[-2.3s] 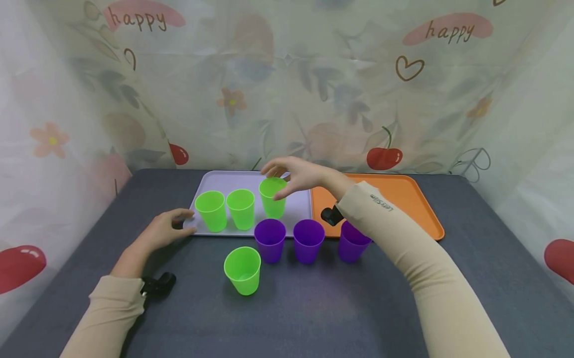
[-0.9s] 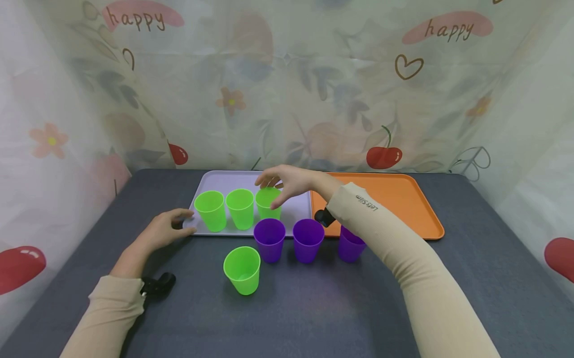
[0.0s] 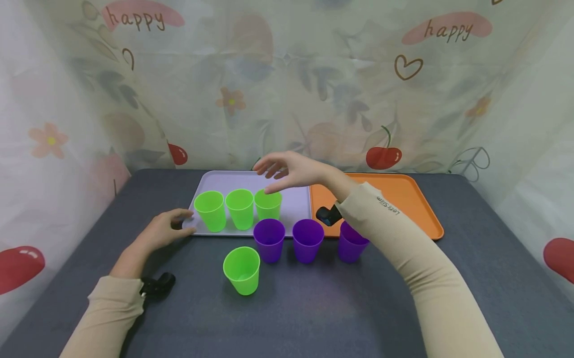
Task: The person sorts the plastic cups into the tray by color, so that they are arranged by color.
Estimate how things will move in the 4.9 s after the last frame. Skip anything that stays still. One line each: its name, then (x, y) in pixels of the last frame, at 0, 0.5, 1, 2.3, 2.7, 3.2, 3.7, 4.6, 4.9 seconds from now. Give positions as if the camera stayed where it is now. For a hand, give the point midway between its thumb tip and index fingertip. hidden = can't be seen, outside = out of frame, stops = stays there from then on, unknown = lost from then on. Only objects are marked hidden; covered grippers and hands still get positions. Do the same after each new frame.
green plastic cup: (242, 271) (242, 271) (242, 271) (242, 271) (242, 271) (242, 270) (241, 264) (258, 233) (266, 222)
right hand: (262, 181) (261, 195) (261, 224) (245, 259) (242, 261) (241, 260) (241, 253) (260, 220) (267, 210)

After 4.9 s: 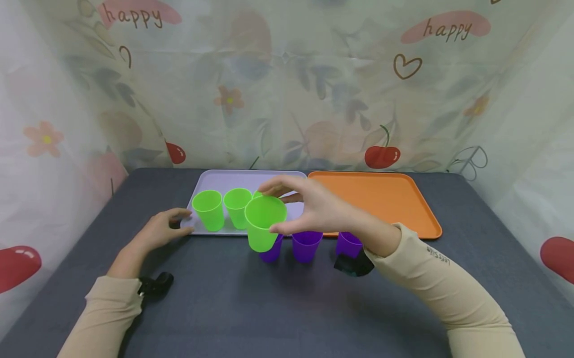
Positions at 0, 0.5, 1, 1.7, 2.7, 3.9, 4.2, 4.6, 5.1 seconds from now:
green plastic cup: (265, 222) (274, 207) (281, 198) (293, 187) (297, 183) (297, 199) (297, 203) stops
right hand: (266, 210) (276, 196) (282, 186) (293, 173) (295, 169) (293, 186) (292, 191) stops

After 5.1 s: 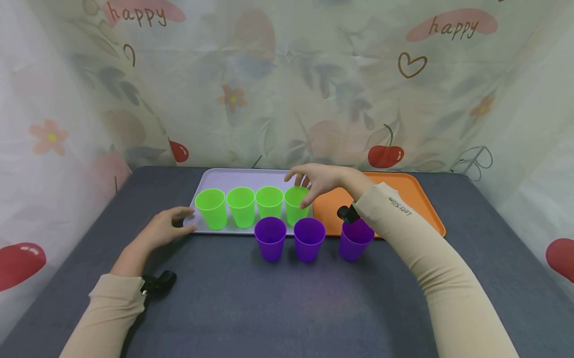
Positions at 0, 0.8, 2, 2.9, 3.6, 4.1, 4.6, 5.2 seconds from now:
right hand: (292, 194) (311, 171) (421, 203) (425, 222) stops

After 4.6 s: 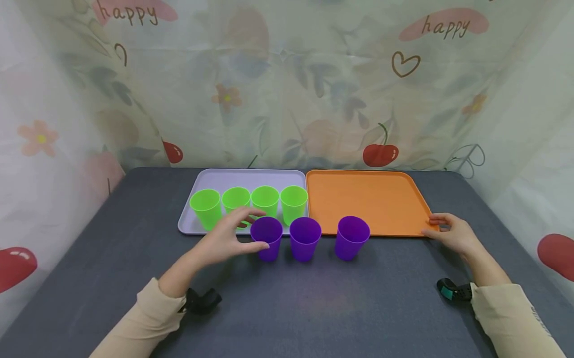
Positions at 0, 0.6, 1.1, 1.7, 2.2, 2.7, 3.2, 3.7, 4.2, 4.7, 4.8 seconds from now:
purple plastic cup: (266, 239) (265, 239) (262, 233) (261, 214) (270, 198) (289, 183) (307, 180) (322, 184) (328, 197) (326, 201) (326, 202)
left hand: (268, 228) (270, 229) (267, 224) (265, 209) (273, 193) (291, 179) (308, 175) (323, 181) (329, 192) stops

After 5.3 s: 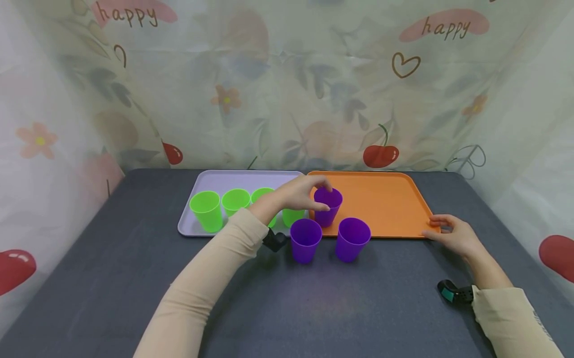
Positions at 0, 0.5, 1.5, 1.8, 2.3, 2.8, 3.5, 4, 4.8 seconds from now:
purple plastic cup: (305, 241) (305, 241) (305, 241) (305, 241) (305, 241) (306, 241) (304, 238) (303, 235) (310, 220)
left hand: (328, 200) (330, 199) (307, 217) (302, 227) (306, 232) (307, 232) (305, 229) (304, 226) (310, 215)

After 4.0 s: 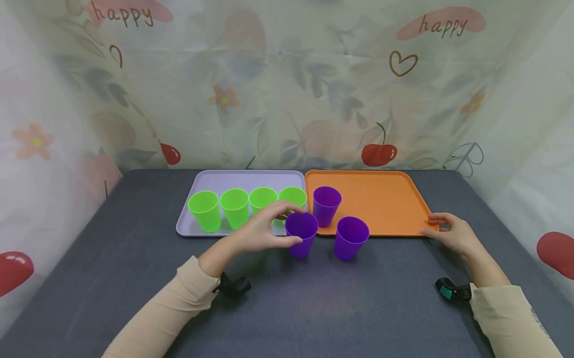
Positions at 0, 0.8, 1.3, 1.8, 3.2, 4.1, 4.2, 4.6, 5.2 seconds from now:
purple plastic cup: (301, 235) (308, 220) (315, 208) (323, 200) (360, 190) (359, 200) stops
left hand: (302, 226) (308, 214) (314, 204) (324, 195) (359, 187) (358, 196) stops

